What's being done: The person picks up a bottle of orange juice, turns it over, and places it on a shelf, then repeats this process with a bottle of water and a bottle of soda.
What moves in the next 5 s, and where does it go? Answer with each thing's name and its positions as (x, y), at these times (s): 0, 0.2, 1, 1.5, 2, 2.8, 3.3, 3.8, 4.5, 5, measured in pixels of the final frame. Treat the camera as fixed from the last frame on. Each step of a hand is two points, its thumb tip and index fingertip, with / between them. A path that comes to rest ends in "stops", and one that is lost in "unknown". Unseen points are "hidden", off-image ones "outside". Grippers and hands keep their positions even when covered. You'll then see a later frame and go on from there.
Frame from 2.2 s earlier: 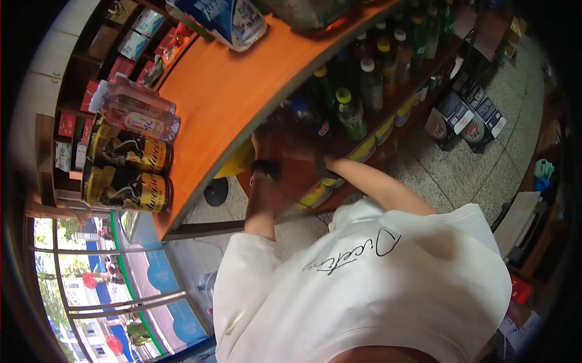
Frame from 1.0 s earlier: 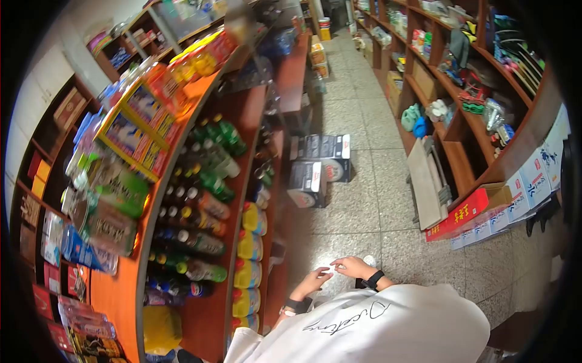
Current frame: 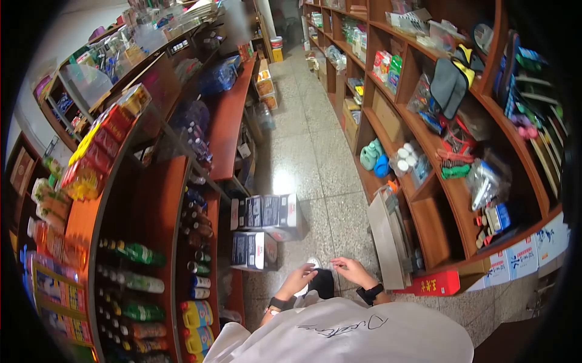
clear water bottle with white cap: hidden hidden (199, 135) (199, 135) (199, 135) (199, 135) (197, 134) (209, 132) (258, 102) (297, 85)
left hand: (316, 272)/(314, 265) (316, 223)/(313, 216) (313, 145)/(311, 144) (299, 125)/(295, 127) (263, 112)/(261, 115) (228, 116)/(225, 122) (204, 119)/(201, 122) (216, 118)/(214, 122) (258, 90)/(260, 95) (290, 70)/(291, 75)
right hand: (335, 267)/(332, 261) (328, 223)/(325, 218) (326, 138)/(324, 136) (313, 114)/(311, 114) (267, 108)/(265, 109) (222, 116)/(217, 118) (200, 128)/(193, 127) (209, 124)/(202, 126) (260, 81)/(250, 86) (291, 66)/(292, 74)

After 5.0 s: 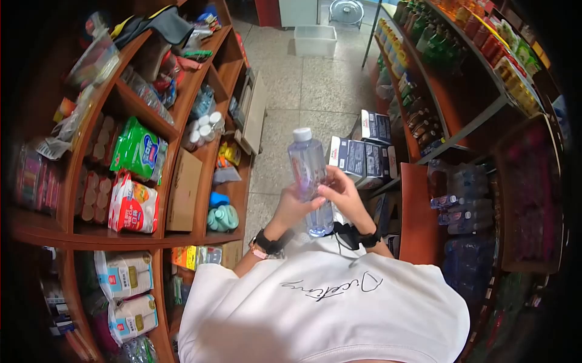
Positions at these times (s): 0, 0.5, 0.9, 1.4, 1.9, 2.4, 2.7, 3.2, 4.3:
clear water bottle with white cap: (311, 182) (300, 133) (306, 89) (303, 55) (304, 25) (342, 16) (352, 5) outside (403, 4)
left hand: (322, 199)/(321, 186) (305, 145)/(293, 135) (307, 99)/(295, 92) (302, 65)/(294, 63) (304, 30)/(302, 30) (338, 18)/(339, 19) (351, 7)/(351, 7) (366, 1)/(367, 1) (404, 4)/(407, 3)
right hand: (319, 190)/(320, 170) (298, 130)/(299, 122) (301, 81)/(306, 81) (294, 43)/(304, 45) (297, 15)/(310, 17) (337, 9)/(346, 11) (349, 0)/(357, 0) outside (383, 9)/(391, 8)

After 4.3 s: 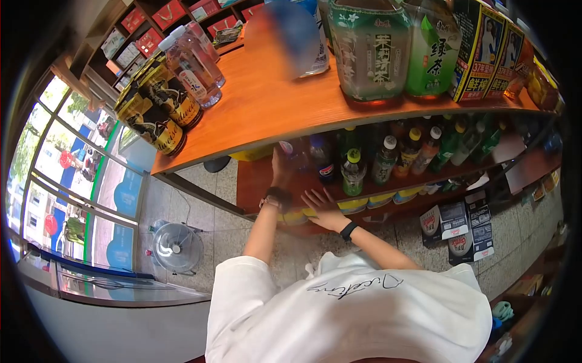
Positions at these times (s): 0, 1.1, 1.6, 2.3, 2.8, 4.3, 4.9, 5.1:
clear water bottle with white cap: (292, 154) (301, 140) stops
left hand: (303, 152)/(288, 143) (370, 252)/(366, 245) (412, 278)/(408, 277) (480, 267)/(477, 266) (506, 261)/(502, 260) (533, 180)/(531, 179) (531, 143)/(525, 139) (530, 142)/(523, 138)
right hand: (308, 217)/(304, 194) (444, 287)/(441, 288) (455, 332)/(452, 331) (476, 332)/(473, 333) (504, 311)/(502, 312) (542, 190)/(541, 190) (531, 141)/(529, 133) (528, 141)/(525, 132)

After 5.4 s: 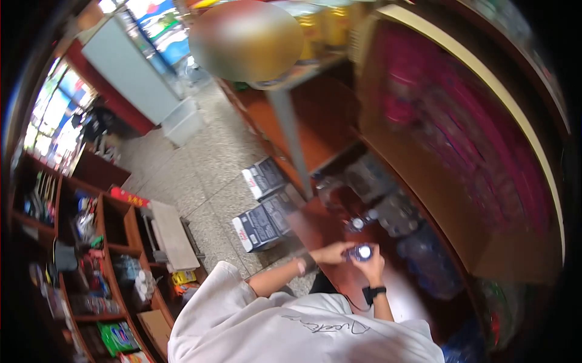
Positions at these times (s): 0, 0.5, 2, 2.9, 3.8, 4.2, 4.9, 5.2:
clear water bottle with white cap: (358, 253) (219, 277) (118, 186) (127, 118) (161, 61) (176, 43) (193, 31) (195, 31)
left hand: (349, 261)/(359, 244) (231, 286)/(223, 265) (128, 196)/(126, 184) (133, 128)/(135, 120) (166, 72)/(169, 67) (181, 52)/(185, 47) (201, 38)/(204, 33) (203, 39)/(206, 32)
right hand: (351, 257)/(368, 246) (205, 287)/(218, 270) (120, 190)/(121, 177) (129, 125)/(134, 115) (163, 70)/(168, 61) (179, 53)/(186, 47) (197, 50)/(206, 47) (198, 50)/(206, 48)

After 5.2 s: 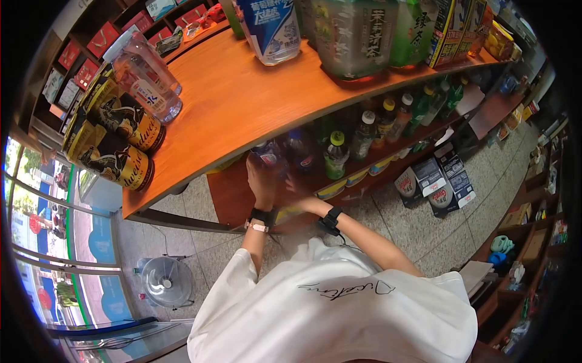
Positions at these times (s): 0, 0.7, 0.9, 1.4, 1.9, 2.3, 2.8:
clear water bottle with white cap: (270, 158) (291, 135) hidden hidden hidden hidden hidden
left hand: (283, 163)/(258, 150) (429, 254)/(426, 243) (455, 254)/(454, 245) (485, 240)/(484, 239) (515, 222)/(514, 219) (519, 211)/(517, 210) (532, 194)/(530, 192)
right hand: (284, 197)/(284, 179) (452, 257)/(451, 251) (471, 275)/(474, 269) (493, 271)/(494, 268) (517, 235)/(517, 233) (526, 223)/(525, 223) (537, 200)/(536, 201)

